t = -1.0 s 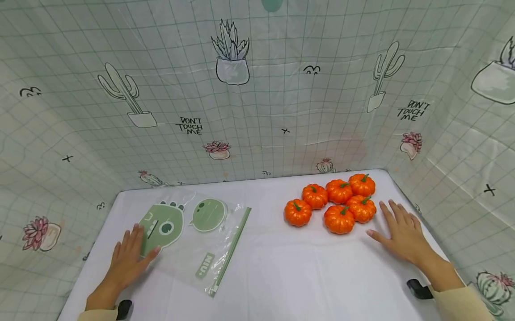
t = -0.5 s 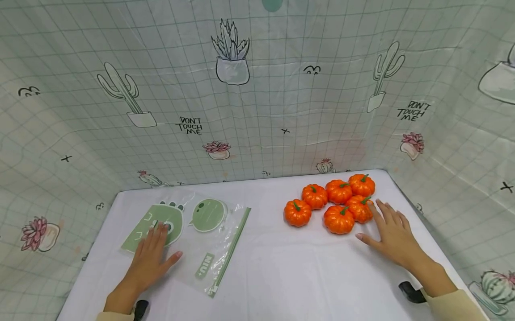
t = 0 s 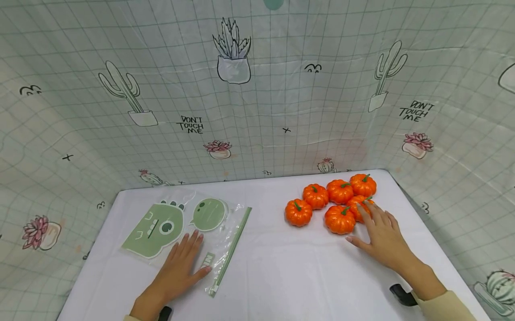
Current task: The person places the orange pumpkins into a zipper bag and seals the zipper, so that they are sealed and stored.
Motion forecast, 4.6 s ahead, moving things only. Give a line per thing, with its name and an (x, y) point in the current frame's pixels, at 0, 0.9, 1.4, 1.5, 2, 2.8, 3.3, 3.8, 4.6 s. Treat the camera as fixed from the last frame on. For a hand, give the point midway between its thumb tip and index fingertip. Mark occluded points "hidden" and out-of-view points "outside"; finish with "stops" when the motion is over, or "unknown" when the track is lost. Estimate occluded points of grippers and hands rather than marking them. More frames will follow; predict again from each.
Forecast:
left hand: (210, 249) (233, 266) (237, 271) (237, 270) (232, 264) (225, 267) (224, 263) (222, 258) (223, 257)
right hand: (352, 221) (342, 223) (340, 224) (339, 225) (339, 226) (337, 227) (339, 227) (339, 220) (340, 222)

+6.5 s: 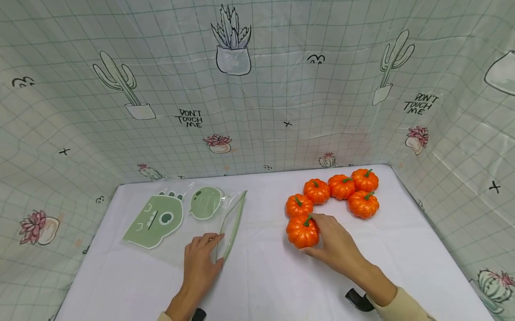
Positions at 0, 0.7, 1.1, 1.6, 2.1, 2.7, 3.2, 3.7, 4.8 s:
small orange pumpkin: (303, 232) (274, 230) (261, 229) (248, 229) (244, 228) (238, 229) (233, 228) (230, 227) (220, 226)
left hand: (226, 246) (230, 240) (231, 239) (232, 238) (234, 236) stops
right hand: (307, 231) (278, 229) (265, 228) (252, 228) (246, 227) (241, 228) (240, 227) (237, 226) (235, 224)

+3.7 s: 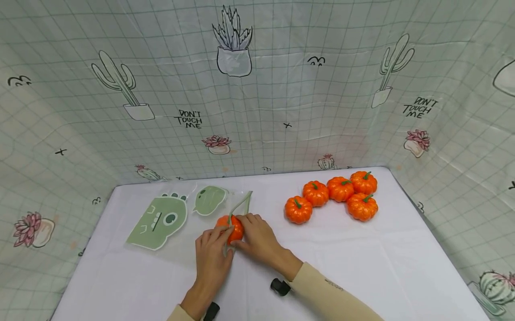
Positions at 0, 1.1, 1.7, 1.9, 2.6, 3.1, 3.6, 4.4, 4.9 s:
small orange pumpkin: (229, 229) (219, 228) stops
small orange pumpkin: (298, 210) (298, 210) (298, 210) (298, 210) (298, 210) (298, 210) (296, 209) (290, 215) (275, 220)
right hand: (236, 228) (234, 226) (262, 218) (273, 216) (298, 212) (295, 215) (292, 211) (285, 216) (271, 222)

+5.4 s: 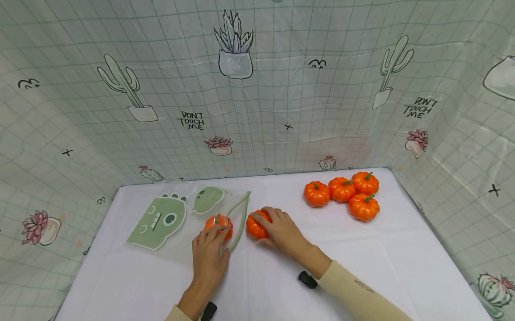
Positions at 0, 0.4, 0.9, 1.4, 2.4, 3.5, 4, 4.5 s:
small orange pumpkin: (259, 225) (250, 226) (242, 227) (239, 232) (234, 229) (225, 224) stops
right hand: (256, 228) (247, 230) (239, 231) (239, 236) (238, 228) (233, 223) (246, 218) (278, 205)

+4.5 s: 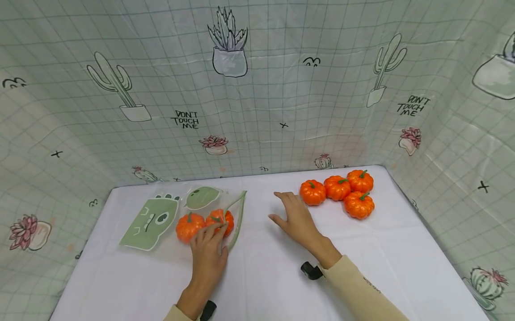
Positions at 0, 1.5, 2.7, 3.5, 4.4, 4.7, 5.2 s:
small orange pumpkin: (312, 193) (312, 193) (300, 200) (268, 217) (248, 228) (244, 229) (241, 230)
right hand: (274, 204) (313, 193) (302, 200) (271, 217) (251, 228) (247, 229) (243, 229)

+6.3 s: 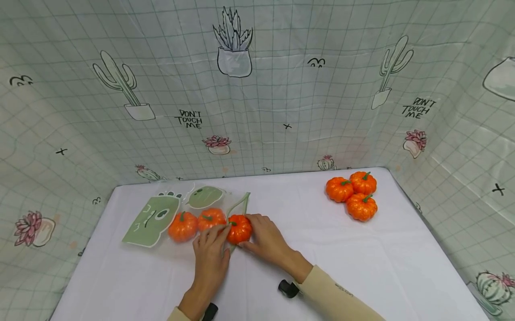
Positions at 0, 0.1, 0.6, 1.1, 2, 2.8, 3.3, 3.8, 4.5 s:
small orange pumpkin: (238, 229) (237, 229) (232, 228) (228, 228) (223, 231) stops
right hand: (244, 228) (243, 228) (239, 227) (236, 227) (258, 220) (305, 210) (332, 207) (363, 204) (365, 208)

